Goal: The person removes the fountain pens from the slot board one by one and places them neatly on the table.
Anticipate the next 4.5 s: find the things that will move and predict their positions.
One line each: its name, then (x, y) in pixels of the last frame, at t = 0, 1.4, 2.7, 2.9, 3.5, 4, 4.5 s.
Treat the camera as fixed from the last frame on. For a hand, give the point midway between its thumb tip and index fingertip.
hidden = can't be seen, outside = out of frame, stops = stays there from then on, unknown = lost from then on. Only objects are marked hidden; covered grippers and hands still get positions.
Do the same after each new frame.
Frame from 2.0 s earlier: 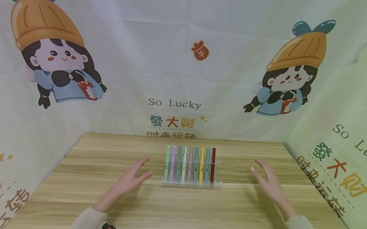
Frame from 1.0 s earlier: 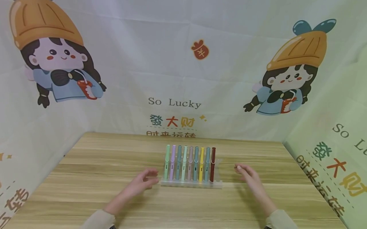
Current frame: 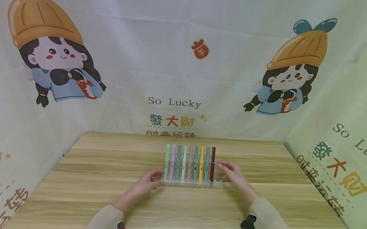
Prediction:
dark red fountain pen: (213, 164) (214, 164) (231, 165) (232, 166) (233, 175) (231, 178) (231, 178)
right hand: (212, 160) (207, 161) (222, 159) (223, 160) (224, 167) (223, 170) (222, 171)

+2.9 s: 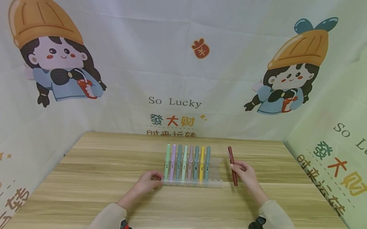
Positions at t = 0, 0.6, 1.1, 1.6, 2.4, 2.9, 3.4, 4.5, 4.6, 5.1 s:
dark red fountain pen: (233, 166) (233, 174) (232, 178) (232, 178) stops
right hand: (223, 160) (224, 167) (223, 170) (223, 171) (217, 165) (208, 164) (203, 164) (202, 163) (202, 163) (206, 159)

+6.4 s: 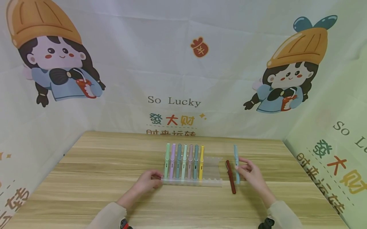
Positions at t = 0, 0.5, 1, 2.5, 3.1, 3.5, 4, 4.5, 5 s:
light blue fountain pen: (237, 164) (241, 171) (239, 176) stops
right hand: (229, 159) (233, 165) (231, 170) (229, 169) (217, 165) (206, 164) (197, 161) stops

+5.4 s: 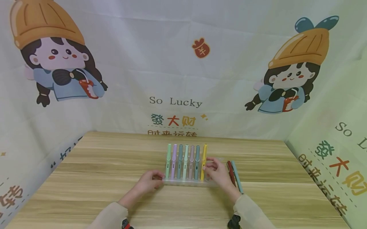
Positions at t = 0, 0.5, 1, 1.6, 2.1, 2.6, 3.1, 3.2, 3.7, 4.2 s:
yellow fountain pen: (204, 162) (211, 159) (221, 159) (236, 164) (244, 169) (245, 176) (244, 178) stops
right hand: (199, 160) (205, 156) (214, 157) (228, 160) (236, 165) (236, 171) stops

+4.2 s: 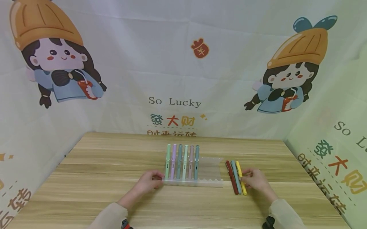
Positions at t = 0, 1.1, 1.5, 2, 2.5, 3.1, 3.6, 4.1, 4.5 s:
gray-blue fountain pen: (197, 162) (197, 162) (197, 162) (197, 162) (197, 162) (197, 162) (202, 159) (213, 158) (224, 158)
right hand: (233, 172) (212, 169) (201, 168) (195, 165) (193, 164) (192, 163) (196, 158) (207, 158) (217, 158)

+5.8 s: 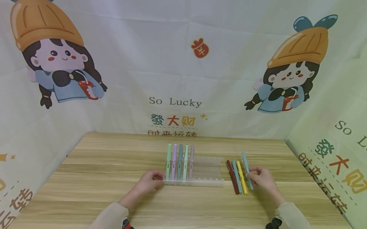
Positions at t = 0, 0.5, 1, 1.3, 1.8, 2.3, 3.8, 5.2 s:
right hand: (239, 168) (239, 172) (239, 173) (239, 174) (238, 173) (232, 168) (196, 167) (187, 163)

